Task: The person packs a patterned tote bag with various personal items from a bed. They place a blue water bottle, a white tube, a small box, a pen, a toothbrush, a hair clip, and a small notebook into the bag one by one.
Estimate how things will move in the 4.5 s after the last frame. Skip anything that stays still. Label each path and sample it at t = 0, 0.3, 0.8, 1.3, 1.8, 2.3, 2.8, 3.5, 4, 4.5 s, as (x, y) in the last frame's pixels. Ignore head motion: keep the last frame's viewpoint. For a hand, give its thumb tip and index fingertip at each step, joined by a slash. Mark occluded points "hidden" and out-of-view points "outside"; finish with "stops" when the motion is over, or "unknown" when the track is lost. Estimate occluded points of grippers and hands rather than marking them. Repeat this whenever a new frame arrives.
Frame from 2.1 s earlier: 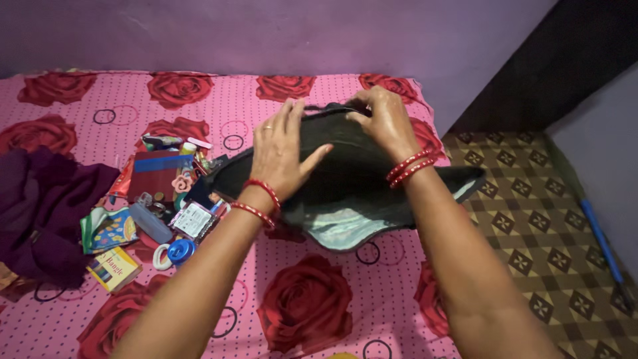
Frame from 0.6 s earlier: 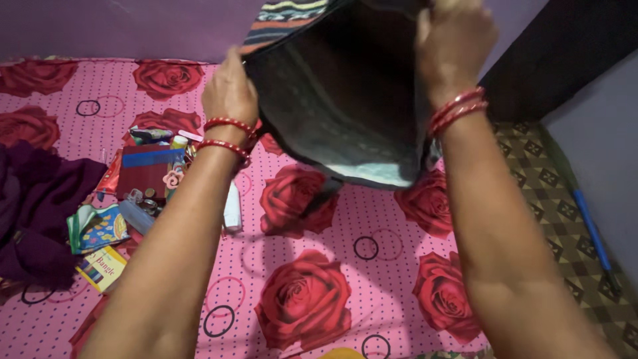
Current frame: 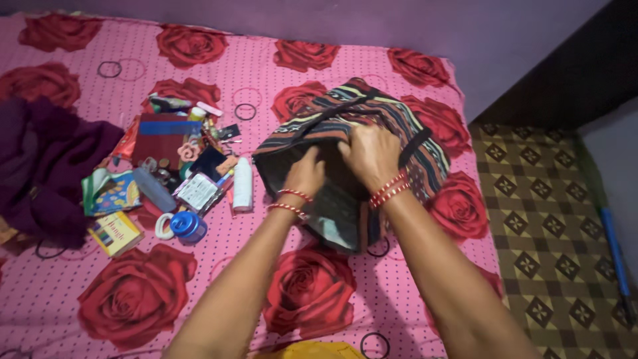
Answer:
striped tote bag: (359, 155) (358, 154) (357, 162) (379, 169) (361, 177) (333, 178) (386, 163) (350, 175) (333, 200) (383, 158)
left hand: (322, 165)/(316, 153) (319, 176)/(317, 172) (311, 203)/(305, 189) (323, 162)/(304, 104) (337, 207)/(339, 192) (345, 293)/(360, 218) (256, 271)/(255, 265) (359, 243)/(356, 174) (363, 147)/(373, 111) (374, 124)/(377, 108)
right hand: (341, 146)/(357, 146) (325, 183)/(334, 153) (323, 171)/(326, 166) (476, 60)/(480, 55) (466, 119)/(473, 110) (436, 119)/(459, 105) (552, 33)/(564, 29) (424, 101)/(462, 45) (429, 107)/(445, 80) (420, 95)/(431, 74)

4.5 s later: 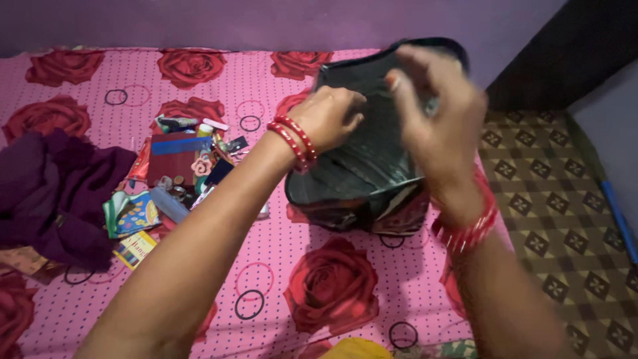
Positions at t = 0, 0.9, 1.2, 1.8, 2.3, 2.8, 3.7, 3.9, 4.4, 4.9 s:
blue plastic jar: (197, 235) (197, 235) (197, 235) (211, 217) (208, 227) (197, 219) (169, 158) (175, 149) (176, 118) (235, 99)
left hand: (360, 116)/(363, 101) (187, 156)/(191, 154) (201, 215)/(199, 211) (216, 227)/(210, 212) (219, 241)/(211, 233) (200, 227)/(201, 224) (164, 168)/(170, 158) (170, 159)/(175, 147) (172, 134)/(181, 119) (252, 135)/(256, 117)
right hand: (399, 82)/(407, 62) (254, 189)/(258, 172) (240, 197)/(239, 191) (223, 219)/(213, 208) (220, 234)/(211, 221) (204, 218)/(205, 210) (185, 171)/(190, 146) (195, 161)/(196, 136) (204, 147)/(212, 106) (265, 125)/(277, 80)

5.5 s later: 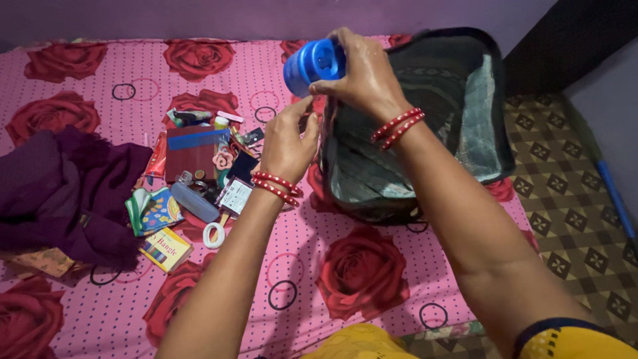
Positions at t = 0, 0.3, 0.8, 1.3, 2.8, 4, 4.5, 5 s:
striped tote bag: (419, 125) (419, 125) (419, 125) (367, 192) (351, 167) (341, 187) (369, 161) (338, 181)
blue plastic jar: (313, 67) (263, 87) (278, 64) (383, 145) hidden (365, 135) hidden hidden
left hand: (314, 113)/(311, 95) (287, 126)/(285, 129) (317, 142)/(303, 128) (339, 134)/(334, 126) (328, 160)/(327, 158) (327, 124)/(328, 121) (364, 100)/(367, 97) (357, 121)/(361, 117)
right hand: (312, 89)/(332, 39) (265, 110)/(285, 64) (292, 84)/(303, 44) (388, 155)/(400, 125) (360, 129)/(360, 125) (355, 122)/(360, 111) (361, 109)/(370, 98) (339, 113)/(346, 109)

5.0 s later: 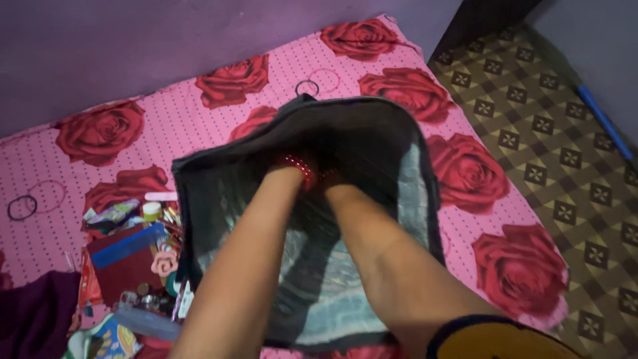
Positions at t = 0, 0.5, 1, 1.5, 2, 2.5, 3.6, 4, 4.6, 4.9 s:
striped tote bag: (309, 219) (301, 234) (335, 188) (358, 197) (356, 160) (352, 189) (384, 194) (350, 225) stops
white bottle: hidden hidden outside outside outside outside outside outside (143, 323) (176, 294)
left hand: (307, 153)/(310, 143) (268, 189)/(272, 173) (264, 161)/(266, 128) (263, 197)/(258, 170) (190, 127)/(190, 117) (245, 186)/(215, 146) (288, 160)/(273, 110) (179, 196)/(178, 196) (225, 251)/(221, 250) (242, 259)/(227, 259)
right hand: (282, 146)/(290, 134) (281, 169)/(299, 160) (324, 337)/(357, 299) (455, 299)/(425, 270) (535, 194)/(506, 170) (474, 236)/(442, 179) (224, 324)/(225, 311) (241, 249)/(249, 239) (230, 240)/(229, 221) (226, 234)/(225, 223)

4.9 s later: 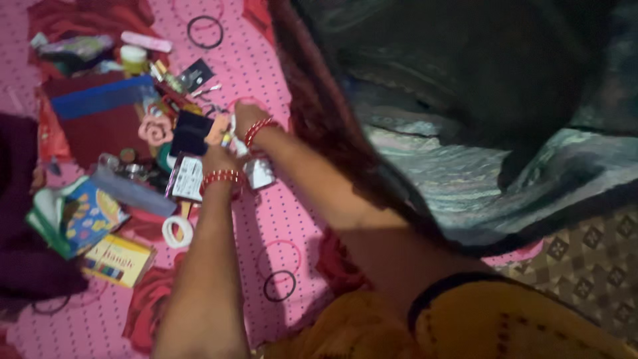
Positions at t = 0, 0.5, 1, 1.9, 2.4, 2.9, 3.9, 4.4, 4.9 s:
striped tote bag: (469, 120) (469, 120) (469, 120) (469, 120) (469, 120) (481, 159) (410, 146) (471, 134) (487, 134)
white bottle: (251, 158) (265, 149) (244, 165) hidden outside (574, 226) (408, 171) stops
left hand: (251, 158)/(232, 156) (279, 180)/(256, 174) (250, 181)/(229, 170) (255, 153)/(251, 151) (506, 175)/(485, 129) (421, 100)/(415, 73) (386, 67)/(371, 53) (441, 40)/(408, 6) (490, 83)/(460, 63)
right hand: (237, 126)/(236, 113) (243, 151)/(255, 131) (197, 125)/(220, 115) outside unknown

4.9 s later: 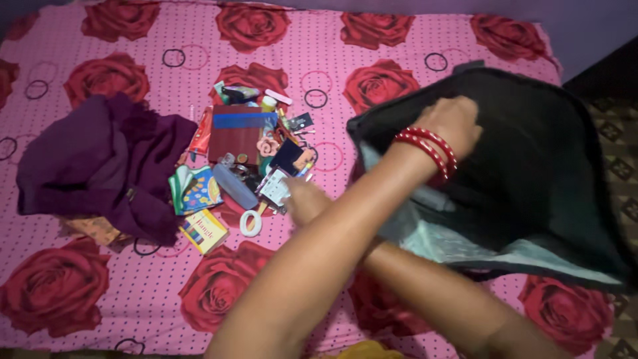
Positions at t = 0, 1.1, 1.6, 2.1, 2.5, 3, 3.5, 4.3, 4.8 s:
striped tote bag: (493, 179) (488, 176) (488, 176) (488, 176) (488, 176) (488, 176) (488, 176) (462, 200) (466, 189)
small flat box with white label: (275, 187) (275, 187) (285, 181) (294, 188) (284, 178) (260, 154) (344, 144) (460, 156) (429, 169)
left hand: (479, 127)/(465, 115) (269, 177)/(267, 178) (280, 189)/(272, 183) (282, 195)/(278, 190) (272, 184)/(273, 180) (246, 155)/(252, 145) (322, 121)/(323, 112) (417, 135)/(419, 89) (447, 126)/(451, 108)
right hand: (285, 199)/(285, 179) (300, 160)/(299, 159) (298, 174)/(299, 169) (295, 172)/(297, 165) (284, 157)/(279, 140) (275, 142)/(274, 140) (361, 116)/(358, 108) (493, 147)/(484, 137) (455, 145)/(460, 140)

